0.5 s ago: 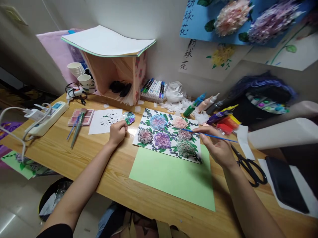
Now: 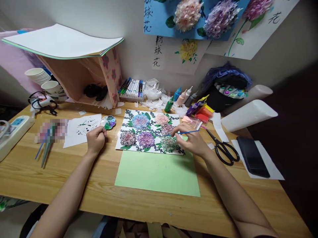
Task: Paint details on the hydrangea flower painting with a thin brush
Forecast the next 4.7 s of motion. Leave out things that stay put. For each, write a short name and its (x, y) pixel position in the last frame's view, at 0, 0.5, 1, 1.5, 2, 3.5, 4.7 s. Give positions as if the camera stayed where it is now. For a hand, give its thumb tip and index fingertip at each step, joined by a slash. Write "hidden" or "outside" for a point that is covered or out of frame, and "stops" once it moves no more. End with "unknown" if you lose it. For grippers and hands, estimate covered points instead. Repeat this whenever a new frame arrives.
thin blue paintbrush: (183, 134) (181, 136) (174, 136) (173, 136) (174, 135) (174, 133) (174, 132)
right hand: (177, 134)/(173, 136) (173, 138)/(169, 140) (171, 139)/(168, 142) (170, 138)/(167, 140) (169, 137)/(167, 139) (170, 135)/(168, 138) (170, 134)/(168, 138)

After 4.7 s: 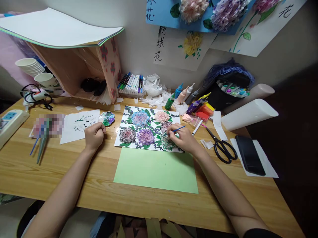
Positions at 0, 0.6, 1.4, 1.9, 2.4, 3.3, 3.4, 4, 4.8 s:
thin blue paintbrush: (175, 130) (121, 123) (117, 115) (206, 111) (183, 105) (164, 107) (164, 107) (164, 106) (167, 106)
left hand: (101, 131)/(104, 133) (87, 130)/(91, 131) (97, 133)/(100, 137) (134, 153)/(135, 161) (161, 158)/(161, 164) (161, 160)/(158, 165) stops
right hand: (170, 132)/(168, 135) (120, 125)/(114, 128) (114, 117)/(109, 119) (206, 109)/(199, 111) (178, 105)/(174, 107) (163, 108)/(161, 110) (163, 108)/(161, 110) (164, 107)/(161, 108) (165, 106)/(163, 109)

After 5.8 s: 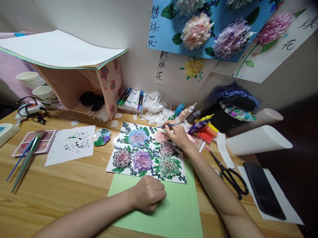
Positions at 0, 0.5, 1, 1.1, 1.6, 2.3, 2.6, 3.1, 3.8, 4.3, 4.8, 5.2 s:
thin blue paintbrush: (167, 126) (168, 126) (168, 125) (165, 127) (154, 124) (105, 137) (145, 123) (170, 128) (169, 128) (173, 126) stops
right hand: (166, 126)/(163, 128) (166, 127)/(163, 130) (166, 126)/(163, 128) (165, 127)/(162, 129) (150, 125)/(145, 125) (99, 142)/(96, 145) (142, 123)/(139, 126) (169, 128)/(166, 129) (167, 128)/(165, 129) (170, 125)/(168, 127) stops

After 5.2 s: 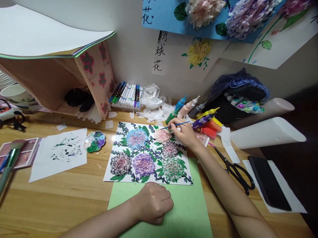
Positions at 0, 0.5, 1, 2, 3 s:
thin blue paintbrush: (175, 125) (174, 124) (135, 130) (140, 133) (225, 169)
left hand: (167, 205)/(163, 210) (166, 205)/(163, 209) (166, 206)/(164, 206) (164, 204)/(163, 203) (159, 211)/(154, 220)
right hand: (171, 124)/(169, 128) (172, 123)/(170, 127) (129, 132)/(121, 133) (134, 135)/(125, 135) (221, 166)/(213, 161)

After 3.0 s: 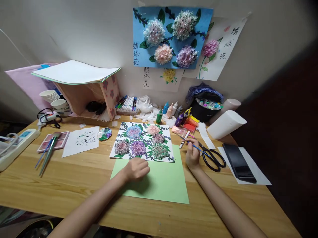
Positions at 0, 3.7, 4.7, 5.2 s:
thin blue paintbrush: (193, 145) (242, 113) (193, 118) (135, 124)
right hand: (190, 143)/(185, 142) (225, 109)/(217, 111) (182, 117)/(178, 121) (127, 128)/(126, 128)

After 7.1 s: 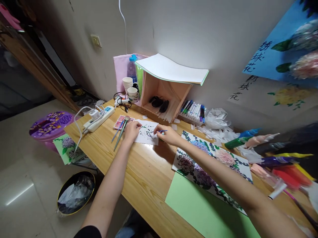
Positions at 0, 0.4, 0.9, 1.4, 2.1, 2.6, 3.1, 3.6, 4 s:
thin blue paintbrush: (159, 133) (157, 128) (156, 122) (158, 127) (158, 123) (151, 130) (145, 144) (145, 144) hidden
left hand: (139, 126)/(141, 126) (140, 127)/(141, 126) (140, 127)/(141, 126) (140, 126)/(141, 125) (141, 124)/(140, 123) (136, 121)/(136, 120) (135, 118)/(135, 116) (154, 129)/(158, 128) (161, 131)/(163, 126)
right hand: (158, 133)/(154, 134) (156, 125)/(155, 130) (154, 122)/(153, 126) (155, 127)/(155, 130) (154, 125)/(155, 128) (152, 136)/(149, 136) (153, 139)/(150, 137) (191, 112)/(191, 107) (253, 122)/(244, 122)

